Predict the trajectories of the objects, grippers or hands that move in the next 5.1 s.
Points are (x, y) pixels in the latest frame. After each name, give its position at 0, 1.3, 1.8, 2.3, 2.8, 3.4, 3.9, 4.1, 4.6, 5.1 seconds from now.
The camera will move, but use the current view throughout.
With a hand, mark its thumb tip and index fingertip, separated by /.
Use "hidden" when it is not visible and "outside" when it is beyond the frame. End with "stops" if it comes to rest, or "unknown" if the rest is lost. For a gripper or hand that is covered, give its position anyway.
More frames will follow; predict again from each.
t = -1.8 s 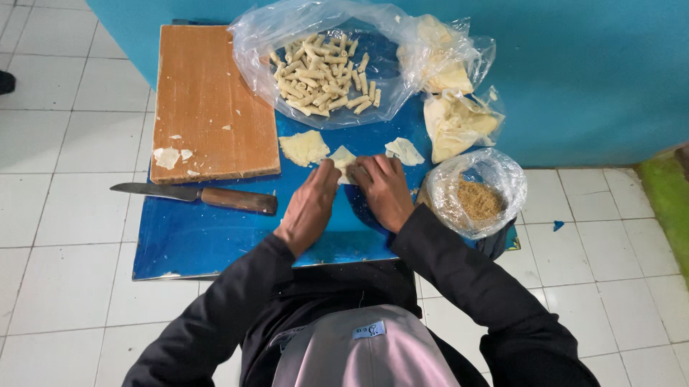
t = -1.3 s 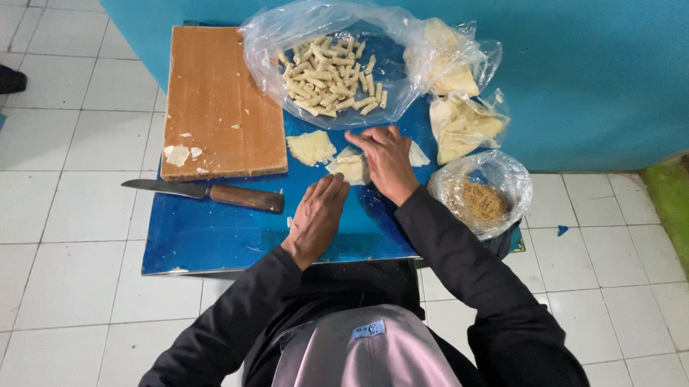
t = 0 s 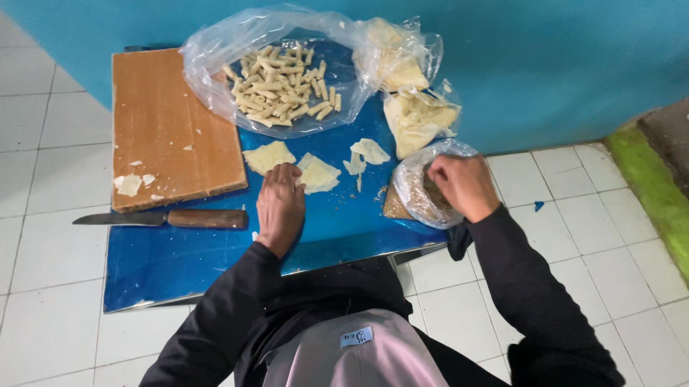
thin pale pastry wrapper: (317, 172) (319, 169) (316, 171) (316, 169) (313, 167) (314, 165) (312, 156) (314, 158) (332, 91) (332, 91)
left hand: (301, 183)/(298, 174) (308, 180)/(307, 165) (311, 188)/(312, 173) (310, 173)/(311, 169) (308, 177)/(308, 172) (311, 169)/(308, 168) (301, 203)/(310, 177) (298, 204)/(309, 176) (300, 181)/(290, 172) (299, 176)/(293, 166)
right hand: (427, 170)/(432, 171) (356, 199)/(337, 183) (325, 183)/(320, 172) (322, 172)/(325, 169) (318, 174)/(321, 170) (332, 181)/(322, 170) (333, 158)/(310, 146) (318, 160)/(310, 154) (381, 92)/(380, 95) (431, 184)/(429, 180)

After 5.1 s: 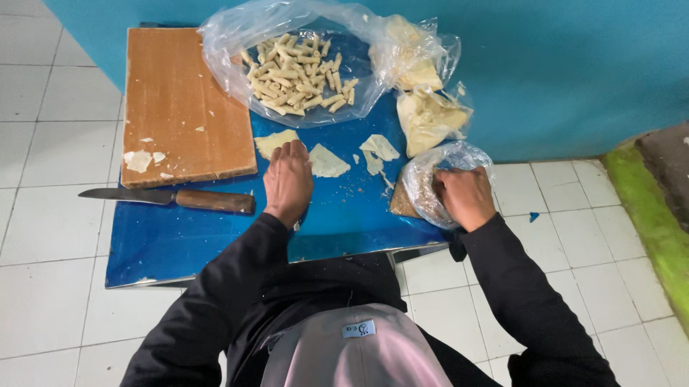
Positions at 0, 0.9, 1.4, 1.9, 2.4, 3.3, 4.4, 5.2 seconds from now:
thin pale pastry wrapper: (327, 162) (322, 160) (329, 159) (325, 158) (322, 155) (317, 156) (314, 143) (346, 52)
stack of yellowish pastry wrappers: (276, 143) (276, 143) (276, 143) (276, 143) (276, 143) (276, 143) (288, 146) (281, 178)
left hand: (307, 166)/(302, 156) (319, 178)/(312, 152) (315, 168)/(317, 151) (310, 173)/(329, 161) (315, 160)/(314, 158) (314, 166)/(313, 156) (269, 146)/(268, 137) (271, 155)/(270, 138)
right hand: (438, 185)/(436, 181) (346, 177)/(323, 161) (367, 193)/(340, 181) (341, 182)/(334, 162) (330, 156)/(333, 155) (324, 161)/(324, 156) (333, 151)/(318, 136) (290, 178)/(285, 149)

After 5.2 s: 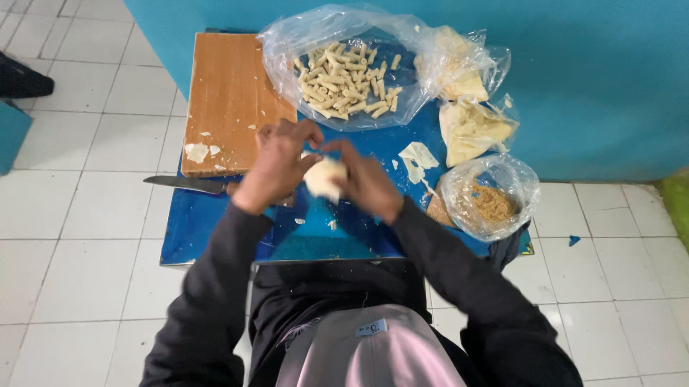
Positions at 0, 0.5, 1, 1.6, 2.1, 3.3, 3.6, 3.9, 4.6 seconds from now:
stack of yellowish pastry wrappers: (325, 178) (400, 182) (405, 167) (409, 175) (358, 169) (317, 138) stops
thin pale pastry wrapper: hidden hidden hidden hidden hidden (371, 169) (362, 189) (365, 197) (365, 197)
left hand: (316, 156)/(317, 139) (315, 162)/(314, 147) (336, 168)/(337, 150) (381, 181)/(383, 170) (343, 168)/(358, 172) (355, 167)/(355, 161) (341, 212)/(351, 201) (372, 217)/(369, 190) (369, 230)/(373, 203)
right hand: (331, 180)/(329, 151) (407, 191)/(399, 176) (409, 175)/(406, 168) (420, 173)/(408, 157) (365, 182)/(368, 164) (389, 175)/(391, 172) (382, 217)/(380, 212) (483, 157)/(459, 143) (503, 133)/(483, 129)

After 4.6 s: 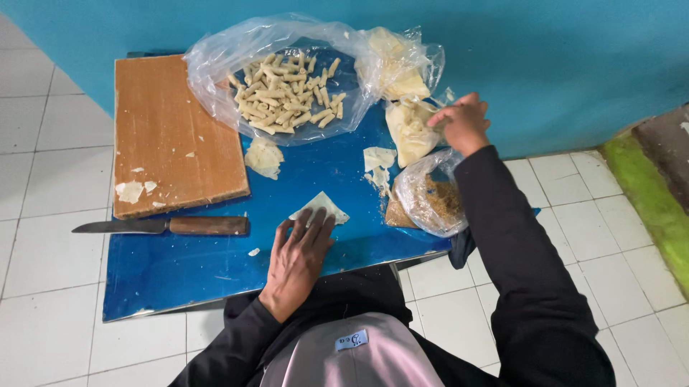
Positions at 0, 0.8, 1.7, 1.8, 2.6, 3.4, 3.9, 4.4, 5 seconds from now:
left hand: (330, 243)/(329, 216) (328, 249)/(327, 222) (336, 253)/(327, 224) (336, 253)/(327, 224) (336, 252)/(329, 224) (335, 253)/(328, 224) (328, 249)/(321, 222) (315, 245)/(310, 224) (306, 236)/(306, 228)
right hand: (450, 125)/(431, 124) (448, 134)/(425, 127) (352, 207)/(325, 193) (351, 210)/(320, 196) (395, 193)/(382, 197) (394, 199)/(376, 194) (383, 205)/(375, 207) (350, 232)/(323, 220) (444, 181)/(429, 182)

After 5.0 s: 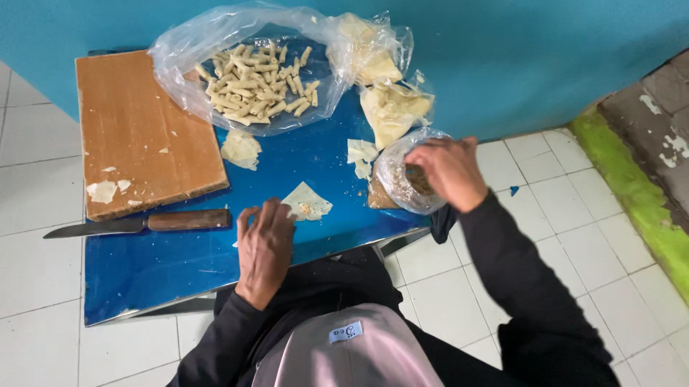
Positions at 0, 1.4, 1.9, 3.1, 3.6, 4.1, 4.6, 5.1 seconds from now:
left hand: (291, 223)/(290, 215) (305, 226)/(300, 207) (307, 221)/(301, 212) (305, 220)/(302, 210) (304, 200)/(300, 198) (304, 198)/(299, 195) (298, 206)/(294, 201) (305, 212)/(297, 204)
right hand: (423, 159)/(408, 162) (346, 219)/(308, 203) (356, 206)/(338, 197) (322, 200)/(320, 197) (313, 199)/(313, 196) (307, 211)/(312, 202) (307, 206)/(311, 203) (310, 200)/(309, 197)

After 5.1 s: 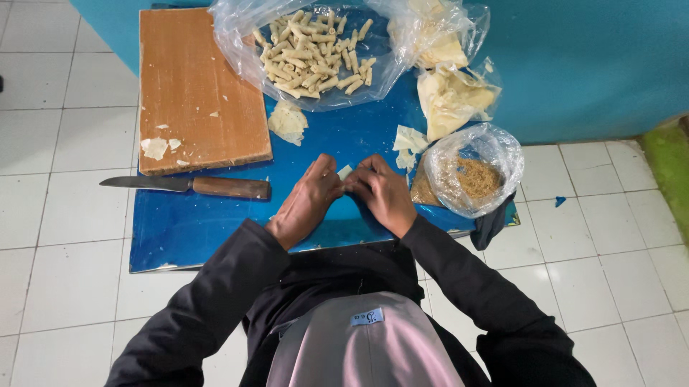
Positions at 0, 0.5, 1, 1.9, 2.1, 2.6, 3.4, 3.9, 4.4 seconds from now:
stack of yellowish pastry wrappers: (287, 121) (287, 121) (287, 121) (287, 121) (287, 121) (282, 114) (322, 178) (311, 181) (317, 182)
thin pale pastry wrapper: (344, 178) (346, 175) (348, 174) (350, 163) (339, 166) (365, 42) stops
thin pale pastry wrapper: hidden hidden hidden hidden hidden hidden hidden (359, 161) (347, 177)
left hand: (343, 195)/(337, 187) (341, 186)/(339, 177) (342, 184)/(339, 179) (305, 158)/(309, 147) (288, 169)/(292, 157) (280, 177)/(279, 166) (306, 167)/(322, 173) (312, 175)/(320, 172) (319, 185)/(323, 175)
right hand: (350, 184)/(349, 180) (346, 186)/(351, 182) (351, 183)/(355, 176) (362, 167)/(352, 150) (345, 167)/(340, 156) (282, 132)/(283, 122) (336, 191)/(331, 176) (379, 155)/(378, 155) (346, 184)/(341, 164)

